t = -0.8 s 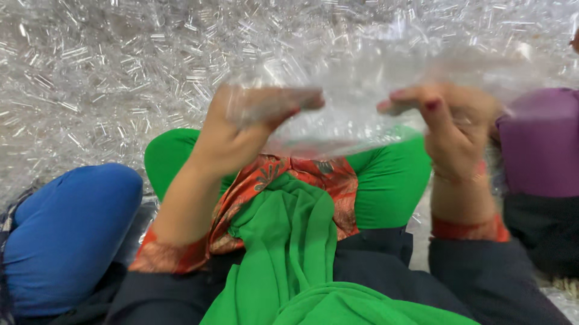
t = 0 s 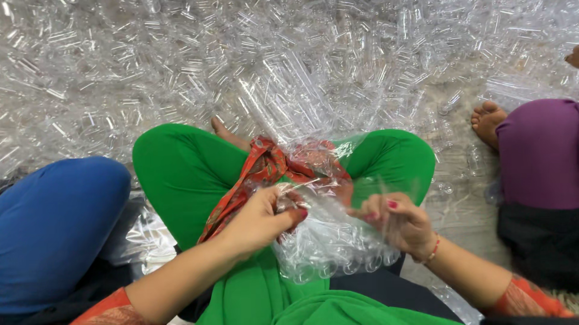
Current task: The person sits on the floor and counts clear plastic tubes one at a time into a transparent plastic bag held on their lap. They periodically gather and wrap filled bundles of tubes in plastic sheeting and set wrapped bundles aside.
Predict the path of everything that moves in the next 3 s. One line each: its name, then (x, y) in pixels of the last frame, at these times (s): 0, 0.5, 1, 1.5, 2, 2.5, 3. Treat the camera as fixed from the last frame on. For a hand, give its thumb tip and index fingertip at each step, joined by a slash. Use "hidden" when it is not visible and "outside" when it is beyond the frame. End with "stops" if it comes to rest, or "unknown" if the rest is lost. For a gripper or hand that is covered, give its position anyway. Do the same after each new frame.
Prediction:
clear plastic bag of tubes: (330, 235) (334, 227) (339, 201) (454, 209) outside outside hidden
left hand: (301, 215)/(301, 211) (281, 220)/(311, 191) (277, 218)/(292, 184) (408, 213)/(406, 185) outside (399, 285)/(417, 269) (314, 171)/(313, 143)
right hand: (392, 208)/(388, 223) (366, 220)/(364, 204) (359, 200)/(354, 183) (525, 210)/(533, 196) outside (475, 268)/(486, 249) (329, 157)/(324, 143)

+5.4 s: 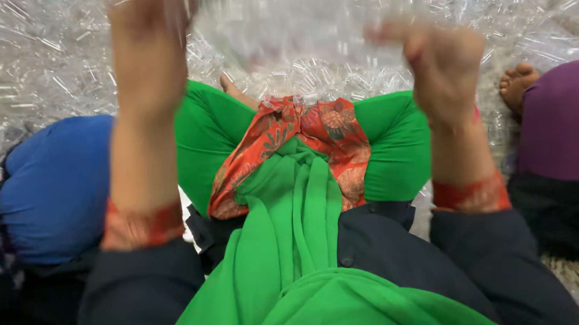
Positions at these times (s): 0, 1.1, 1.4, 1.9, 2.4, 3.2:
clear plastic bag of tubes: (299, 36) (345, 139) (348, 141) (366, 198) (340, 198) (337, 194)
left hand: (193, 60)/(210, 35) (231, 126)/(249, 113) (244, 86)/(245, 82) (226, 211)/(245, 191) (282, 166)/(281, 160) (275, 212)/(312, 190)
right hand: (412, 52)/(400, 61) (494, 163)/(497, 155) (500, 166)/(499, 160) (506, 259)/(497, 252) (420, 179)/(416, 187) (374, 204)/(363, 191)

